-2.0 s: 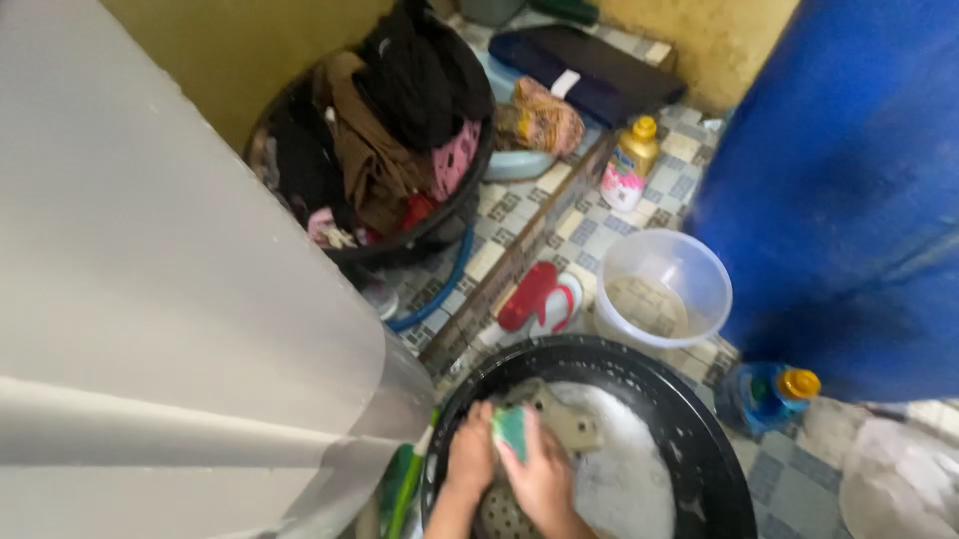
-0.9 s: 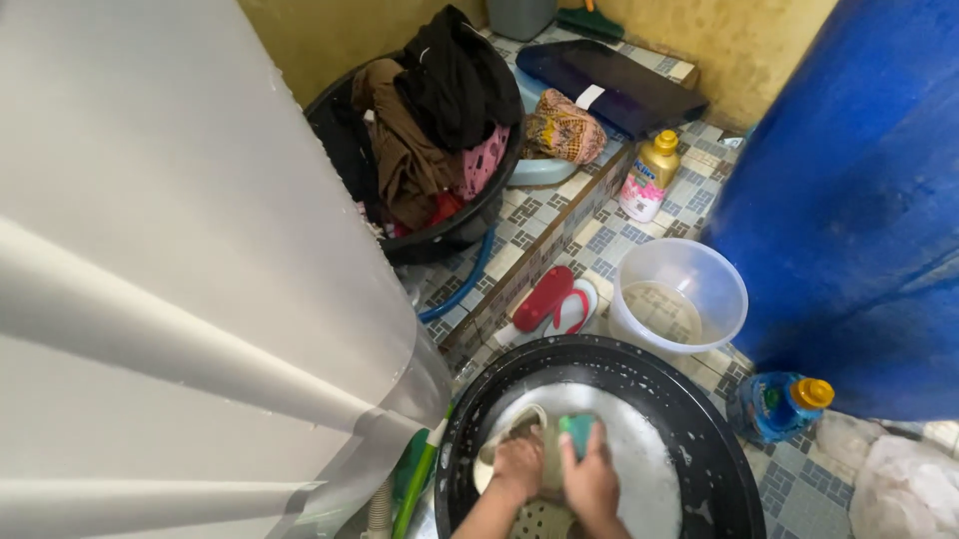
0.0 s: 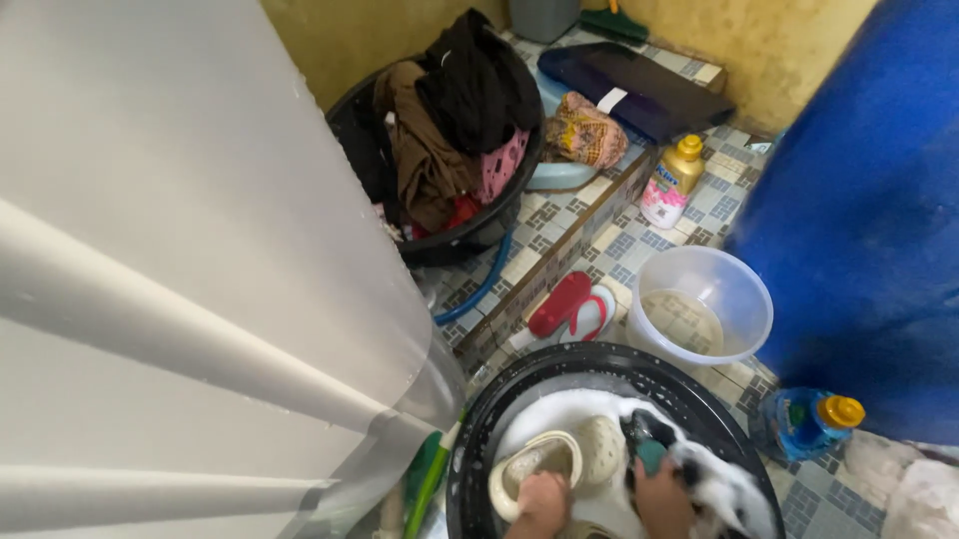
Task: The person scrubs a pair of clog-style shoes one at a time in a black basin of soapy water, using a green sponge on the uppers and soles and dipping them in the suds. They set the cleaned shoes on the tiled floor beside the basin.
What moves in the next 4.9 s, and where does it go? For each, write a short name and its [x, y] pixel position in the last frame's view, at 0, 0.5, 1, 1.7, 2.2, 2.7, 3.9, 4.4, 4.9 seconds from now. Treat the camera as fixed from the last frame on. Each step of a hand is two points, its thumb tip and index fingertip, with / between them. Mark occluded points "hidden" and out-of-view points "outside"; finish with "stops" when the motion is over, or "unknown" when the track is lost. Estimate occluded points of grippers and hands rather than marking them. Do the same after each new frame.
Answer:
cream clog shoe: [562, 461] [573, 298] [606, 299] stops
cream clog shoe: [587, 533] [587, 533] [581, 516] [580, 412] [558, 416] [556, 425] [580, 418] [549, 425] [562, 431]
green scrub brush: [649, 457] [647, 476] [654, 468] [519, 441] [561, 439] [599, 431] [548, 436] [565, 434] [606, 415]
left hand: [567, 492]/[558, 488] [595, 344]/[564, 301] [570, 495]/[529, 478] [534, 431]/[534, 401] [536, 453]/[535, 405] [535, 452]/[537, 413] [539, 448]/[534, 415] [522, 436]/[522, 411] [532, 455]/[526, 417]
right hand: [637, 462]/[666, 462] [630, 479]/[667, 473] [635, 478]/[673, 467] [531, 446]/[547, 408] [554, 455]/[578, 418] [588, 439]/[610, 414] [528, 467]/[545, 421] [550, 446]/[570, 414] [595, 418]/[610, 404]

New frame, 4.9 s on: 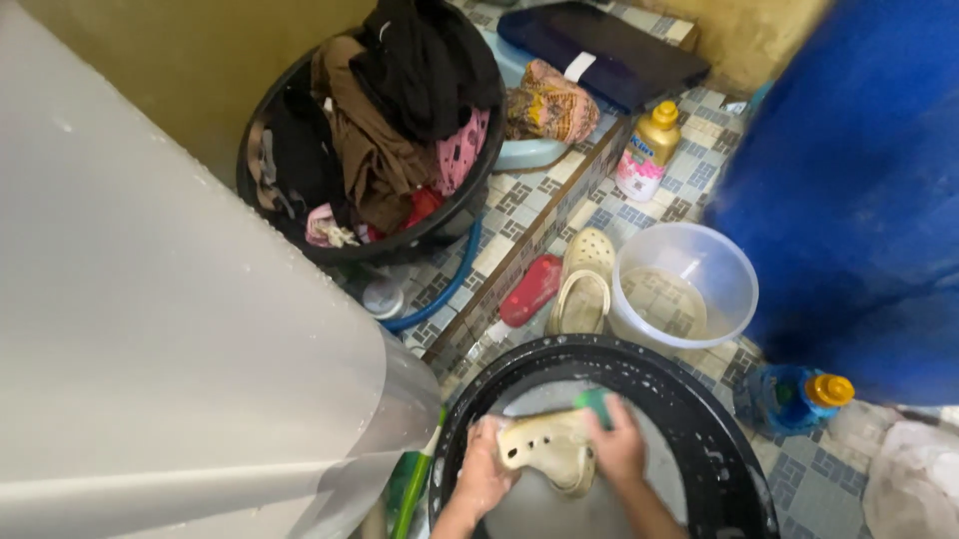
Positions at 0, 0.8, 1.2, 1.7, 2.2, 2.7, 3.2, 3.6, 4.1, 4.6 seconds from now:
cream clog shoe: [550, 446] [561, 438] [551, 448] [563, 465] [573, 487] [559, 446] [564, 459] [546, 453] [539, 463] [546, 471]
green scrub brush: [596, 407] [622, 450] [601, 443] [561, 430] [578, 450] [557, 463] [619, 422] [575, 429] [598, 449] [610, 452]
left hand: [522, 457]/[512, 418] [550, 504]/[504, 420] [612, 437]/[561, 388] [569, 429]/[542, 390] [582, 451]/[567, 420] [561, 431]/[544, 414] [566, 457]/[545, 426] [525, 441]/[529, 401] [502, 455]/[522, 419] [515, 465]/[529, 434]
right hand: [586, 412]/[600, 395] [605, 439]/[633, 436] [618, 417]/[632, 407] [549, 458]/[551, 402] [576, 462]/[585, 399] [546, 491]/[551, 434] [603, 458]/[608, 399] [559, 444]/[577, 401] [569, 470]/[588, 426] [584, 463]/[597, 424]

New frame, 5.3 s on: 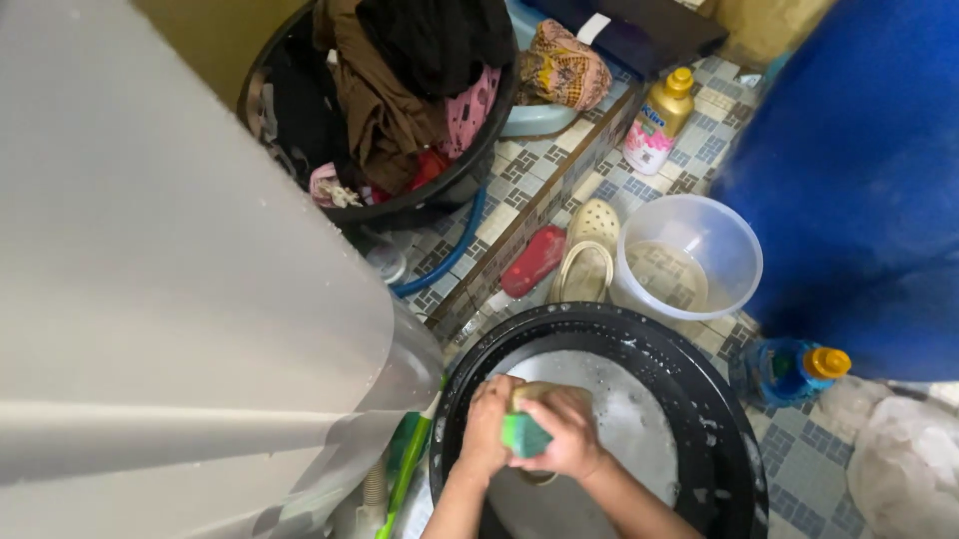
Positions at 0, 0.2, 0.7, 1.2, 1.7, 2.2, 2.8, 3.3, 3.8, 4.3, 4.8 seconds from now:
cream clog shoe: [545, 407] [549, 428] [534, 414] [526, 462] [530, 450] [533, 429] [540, 431] [551, 426] [556, 423] [575, 413] [583, 413]
green scrub brush: [524, 434] [606, 411] [534, 418] [515, 428] [531, 422] [563, 404] [593, 402] [595, 373] [637, 413] [638, 389] [598, 385]
left hand: [524, 407]/[522, 384] [518, 420]/[523, 385] [527, 402]/[521, 376] [523, 416]/[520, 391] [522, 417]/[519, 391] [519, 424]/[516, 390] [504, 426]/[508, 389] [521, 431]/[524, 392] [528, 451]/[499, 412] [554, 419]/[575, 414] [576, 423]/[593, 418]
right hand: [506, 453]/[517, 396] [579, 416]/[598, 381] [520, 452]/[537, 393] [494, 448]/[504, 398] [513, 441]/[519, 390] [553, 419]/[566, 377] [578, 412]/[594, 377] [587, 374]/[605, 363] [628, 394]/[652, 397] [622, 388]/[645, 372] [586, 409]/[597, 368]

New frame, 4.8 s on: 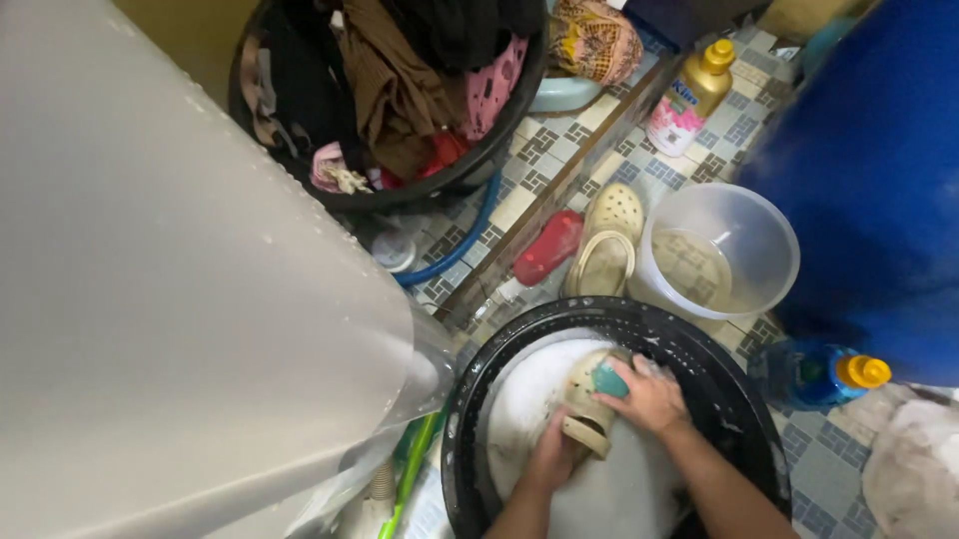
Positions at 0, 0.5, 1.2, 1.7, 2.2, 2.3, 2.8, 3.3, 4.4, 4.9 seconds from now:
cream clog shoe: [590, 407] [602, 401] [603, 411] [612, 415] [592, 442] [599, 436] [594, 438] [588, 444] [574, 416] [569, 419]
green scrub brush: [608, 380] [542, 421] [534, 424] [549, 421] [584, 400] [630, 395] [621, 393] [603, 399] [615, 431] [596, 376]
left hand: [583, 418]/[600, 412] [605, 440]/[604, 430] [596, 430]/[594, 415] [605, 447]/[602, 436] [618, 456]/[608, 437] [619, 458]/[610, 436] [620, 454]/[612, 442] [620, 452]/[613, 440] [578, 426]/[585, 418] [576, 425]/[584, 419]
right hand: [595, 405]/[608, 362] [539, 450]/[535, 403] [535, 448]/[534, 402] [540, 446]/[542, 400] [575, 425]/[578, 385] [609, 414]/[614, 369] [606, 412]/[614, 369] [584, 418]/[598, 385] [605, 436]/[637, 423] [582, 388]/[613, 380]

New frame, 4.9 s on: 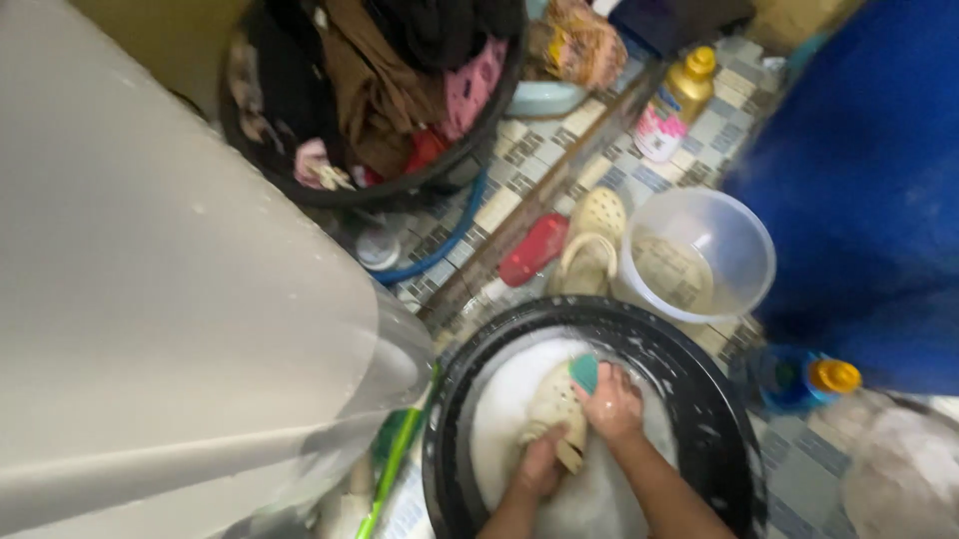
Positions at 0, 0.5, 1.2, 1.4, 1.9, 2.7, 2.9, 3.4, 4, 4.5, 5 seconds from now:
cream clog shoe: [557, 415] [561, 420] [584, 387] [568, 396] [556, 380] [584, 396] [557, 385] [580, 372] [574, 351] [516, 319] [551, 330]
green scrub brush: [584, 373] [610, 433] [612, 439] [621, 424] [698, 405] [622, 424] [602, 428] hidden hidden [581, 393] [632, 353]
left hand: [564, 421]/[572, 416] [548, 405]/[557, 407] [539, 393]/[566, 383] [527, 387]/[577, 377] [511, 389]/[559, 361] [540, 358]/[574, 342] [513, 341]/[563, 325] [540, 336]/[569, 322] [567, 376]/[567, 342] [503, 348]/[534, 331] [535, 356]/[557, 330]
right hand: [570, 383]/[601, 377] [593, 434]/[622, 417] [616, 402]/[596, 392] [610, 425]/[599, 415] [695, 468]/[714, 376] [596, 377]/[578, 368] [586, 433]/[586, 389] [573, 390]/[576, 356] [577, 311]/[558, 319] [591, 424]/[586, 352] [635, 389]/[610, 330]

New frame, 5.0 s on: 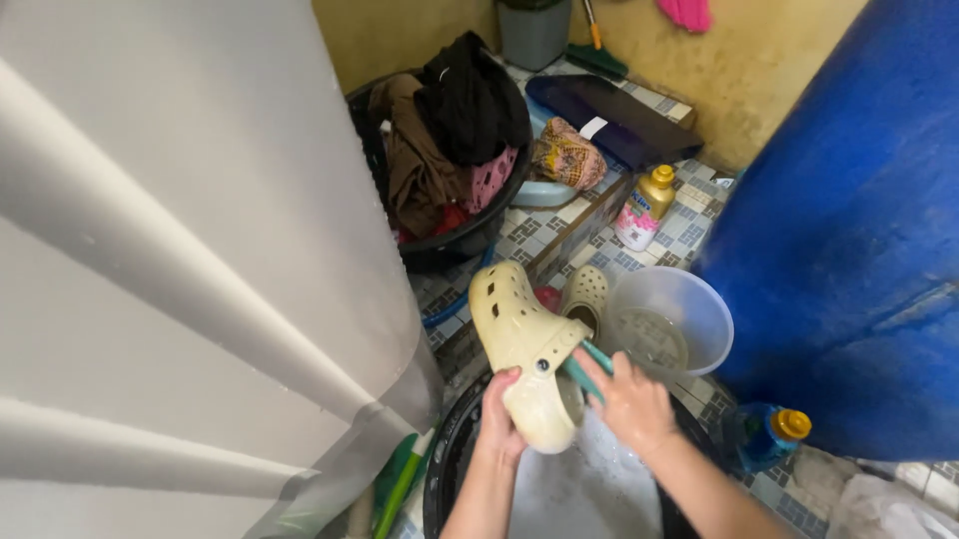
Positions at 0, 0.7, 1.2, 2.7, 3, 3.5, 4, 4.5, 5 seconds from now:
cream clog shoe: [526, 352] [512, 339] [508, 336] [513, 328] [526, 343] [513, 343] [501, 335] [516, 334] [573, 394]
green scrub brush: [589, 368] [574, 378] [551, 431] [616, 456] [563, 473] [621, 389] [554, 406] [573, 423] [635, 372]
left hand: [512, 369]/[531, 355] [483, 369]/[508, 342] [488, 371]/[511, 336] [464, 331]/[533, 308] [476, 341]/[550, 322] [524, 356]/[536, 342] [538, 374]/[479, 353] [545, 362]/[476, 340] [535, 398]/[561, 402]
right hand: [593, 400]/[572, 349] [581, 408]/[561, 357] [559, 440]/[567, 377] [605, 481]/[635, 471] [565, 502]/[585, 476] [621, 400]/[634, 366] [541, 423]/[578, 383] [548, 428]/[589, 397] [634, 388]/[639, 364]

